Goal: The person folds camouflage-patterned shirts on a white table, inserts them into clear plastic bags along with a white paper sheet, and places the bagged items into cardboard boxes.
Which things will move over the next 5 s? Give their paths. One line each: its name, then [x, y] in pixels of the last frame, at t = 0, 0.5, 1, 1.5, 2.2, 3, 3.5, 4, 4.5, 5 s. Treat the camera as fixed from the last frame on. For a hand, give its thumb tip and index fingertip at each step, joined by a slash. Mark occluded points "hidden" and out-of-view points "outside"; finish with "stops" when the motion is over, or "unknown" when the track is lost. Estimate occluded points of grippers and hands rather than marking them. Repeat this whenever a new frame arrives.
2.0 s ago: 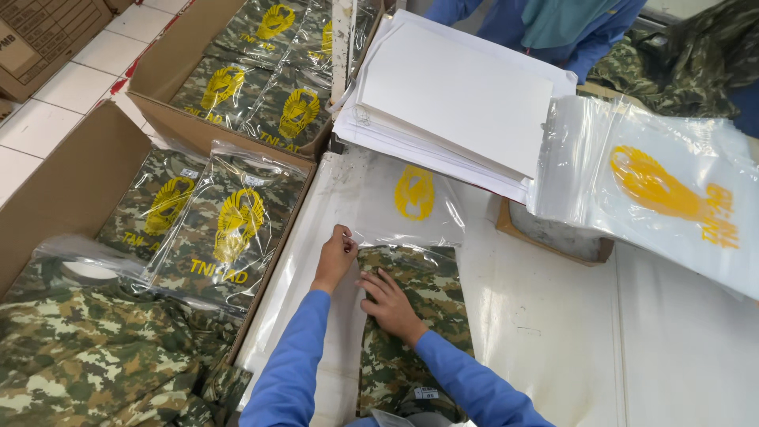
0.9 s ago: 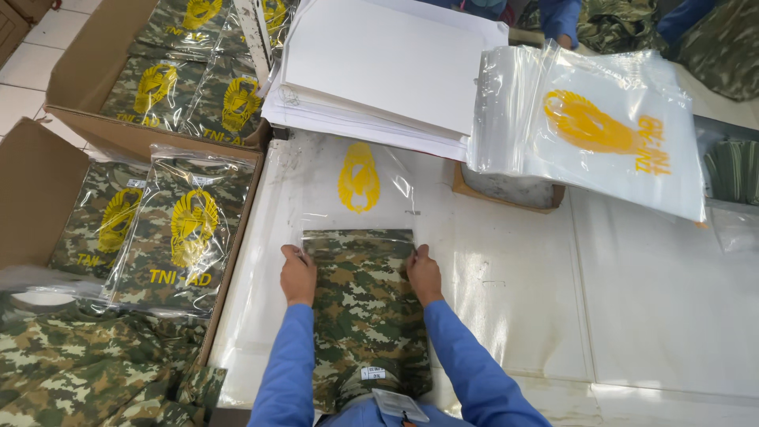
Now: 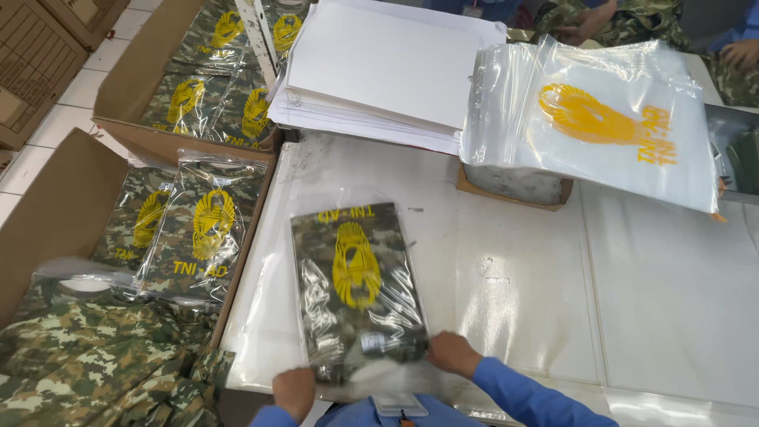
folded camouflage shirt: [356, 288] [342, 281] [389, 264] [386, 296] [176, 262] [209, 240] [208, 233] stops
clear plastic bag with yellow emblem: [356, 282] [345, 283] [396, 262] [390, 288] [183, 250] [212, 231] stops
left hand: [301, 371]/[302, 378] [323, 369]/[322, 375] [363, 327]/[357, 296] [365, 374]/[371, 356] outside/[149, 425] outside outside outside outside [330, 330]/[338, 328]
right hand: [431, 348]/[442, 359] [439, 326]/[438, 337] [513, 325]/[516, 314] [421, 307]/[423, 298] [212, 257]/[219, 246] [202, 292]/[227, 279] outside outside outside outside

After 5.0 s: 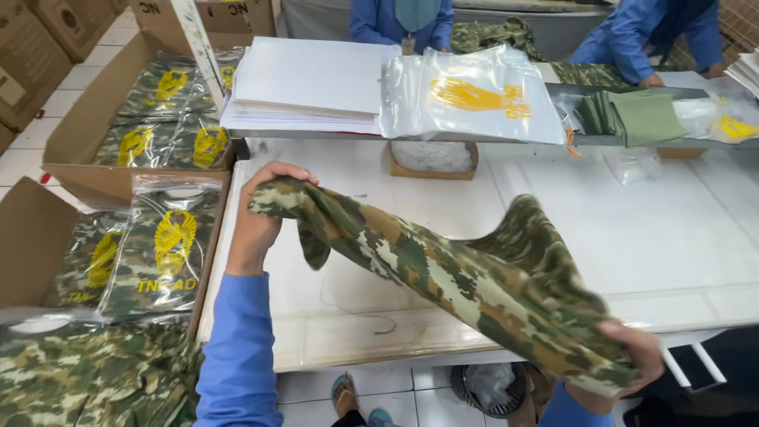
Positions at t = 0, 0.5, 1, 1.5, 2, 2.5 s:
camouflage shirt: [445, 273] [425, 247] [424, 247] [444, 265] [416, 285] [418, 298]
left hand: [299, 186]/[304, 181] [327, 267]/[311, 253] [324, 322]/[331, 315] [382, 291]/[386, 296] [251, 366]/[232, 364] [328, 281]/[322, 262]
right hand: [592, 352]/[603, 328] [432, 273]/[440, 263] [399, 311]/[395, 291] [509, 299]/[509, 284] [524, 318]/[527, 307] [495, 258]/[500, 245]

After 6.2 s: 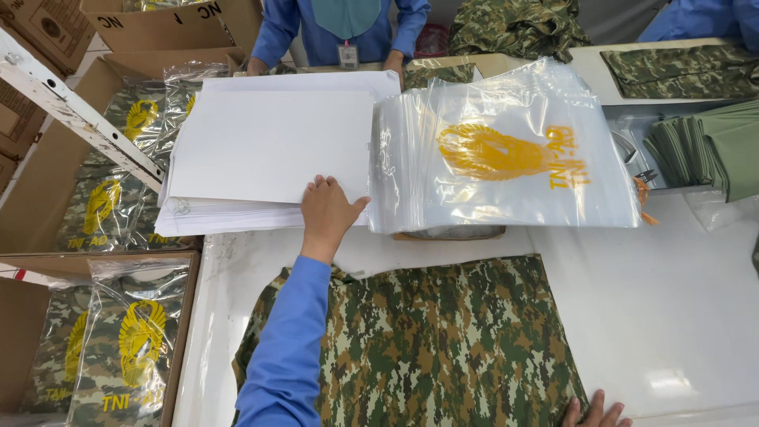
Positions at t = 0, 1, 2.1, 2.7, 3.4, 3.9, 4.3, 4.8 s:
camouflage shirt: hidden [396, 406] [413, 386] [409, 372] [409, 372] [407, 376] [416, 392] [410, 397]
white paper sheet: [273, 145] [423, 334] [318, 407] [314, 398] [319, 410] stops
left hand: [369, 200]/[329, 181] outside/[415, 424] outside outside [257, 366]/[249, 375] [270, 296]/[267, 293] [252, 384]/[260, 368] [254, 386]/[257, 380]

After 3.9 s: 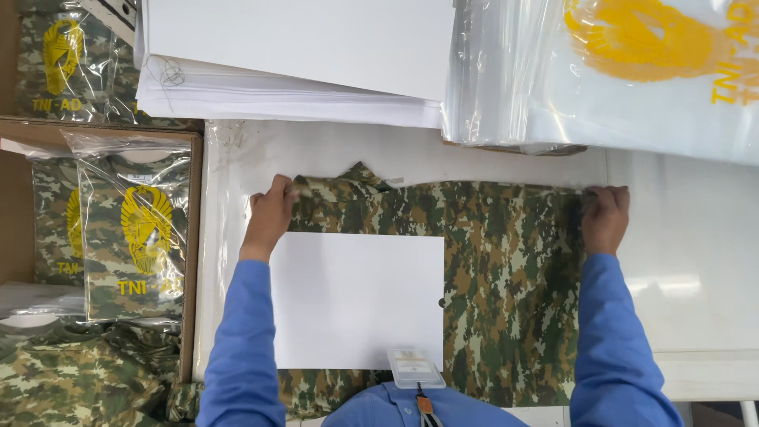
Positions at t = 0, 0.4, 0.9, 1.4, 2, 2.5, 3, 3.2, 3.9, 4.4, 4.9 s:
camouflage shirt: [439, 291] [447, 306] [445, 315] [446, 320] [450, 316] [446, 310] [434, 302] [435, 299] [428, 297] [428, 300] [439, 300]
left hand: [294, 196]/[290, 192] [278, 288]/[287, 273] [280, 289]/[283, 284] [287, 292]/[290, 273] [285, 408]/[245, 411] [280, 346]/[287, 351] [315, 320]/[299, 301] [319, 309]/[301, 286] [417, 312]/[413, 309] [417, 307]/[416, 302] [315, 334]/[302, 320]
right hand: [598, 202]/[592, 192] [598, 313]/[601, 297] [390, 286]/[380, 283] [584, 294]/[594, 275] [616, 407]/[635, 402] [658, 361]/[662, 354] [603, 309]/[629, 306] [605, 303]/[625, 300] [621, 308]/[632, 311] [485, 354]/[484, 350] [447, 376]/[455, 381]

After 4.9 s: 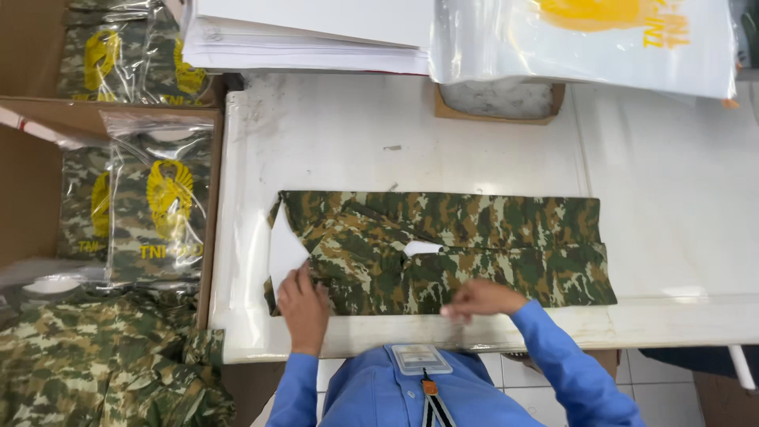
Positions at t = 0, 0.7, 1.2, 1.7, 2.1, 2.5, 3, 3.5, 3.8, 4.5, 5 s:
camouflage shirt: [439, 255] [432, 254] [435, 257] [440, 255] [444, 248] [442, 260] [442, 250] [432, 253] [421, 255] [418, 250] [425, 257]
small clear plastic clip: hidden hidden hidden hidden hidden hidden hidden [320, 251] [299, 261] [285, 262] [294, 263]
left hand: [325, 283]/[314, 269] [294, 281]/[287, 274] [314, 258]/[306, 248] [304, 256]/[303, 251] [311, 248]/[300, 246] [304, 262]/[292, 261] [305, 262]/[294, 262] [297, 261]/[291, 260] [297, 265]/[290, 264] stops
right hand: [448, 311]/[456, 319] [336, 220]/[327, 217] [319, 265]/[322, 255] [313, 245]/[317, 243] [314, 241]/[312, 238] [447, 109]/[444, 105] [479, 106]/[480, 115] [327, 244]/[321, 236] [308, 254]/[300, 255] [290, 250]/[286, 257] [309, 264]/[297, 258]

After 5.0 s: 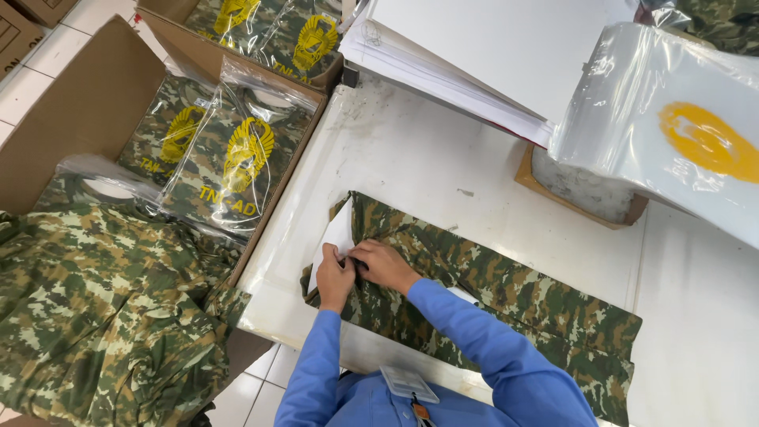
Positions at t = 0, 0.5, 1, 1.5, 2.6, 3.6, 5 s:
camouflage shirt: [472, 306] [474, 324] [471, 302] [462, 306] [429, 287] [424, 317] [453, 245]
white paper sheet: [337, 234] [337, 234] [337, 234] [337, 234] [321, 243] [406, 221] [441, 314]
left hand: [344, 261]/[338, 259] [364, 264]/[349, 256] [361, 261]/[352, 251] [406, 273]/[412, 256] [382, 333]/[380, 308] [381, 248]/[363, 244] [392, 315]/[412, 312]
right hand: [360, 267]/[351, 257] [367, 258]/[370, 255] [361, 243]/[369, 245] [538, 322]/[541, 299] [448, 272]/[441, 232] [472, 240]/[470, 236] [513, 313]/[510, 302]

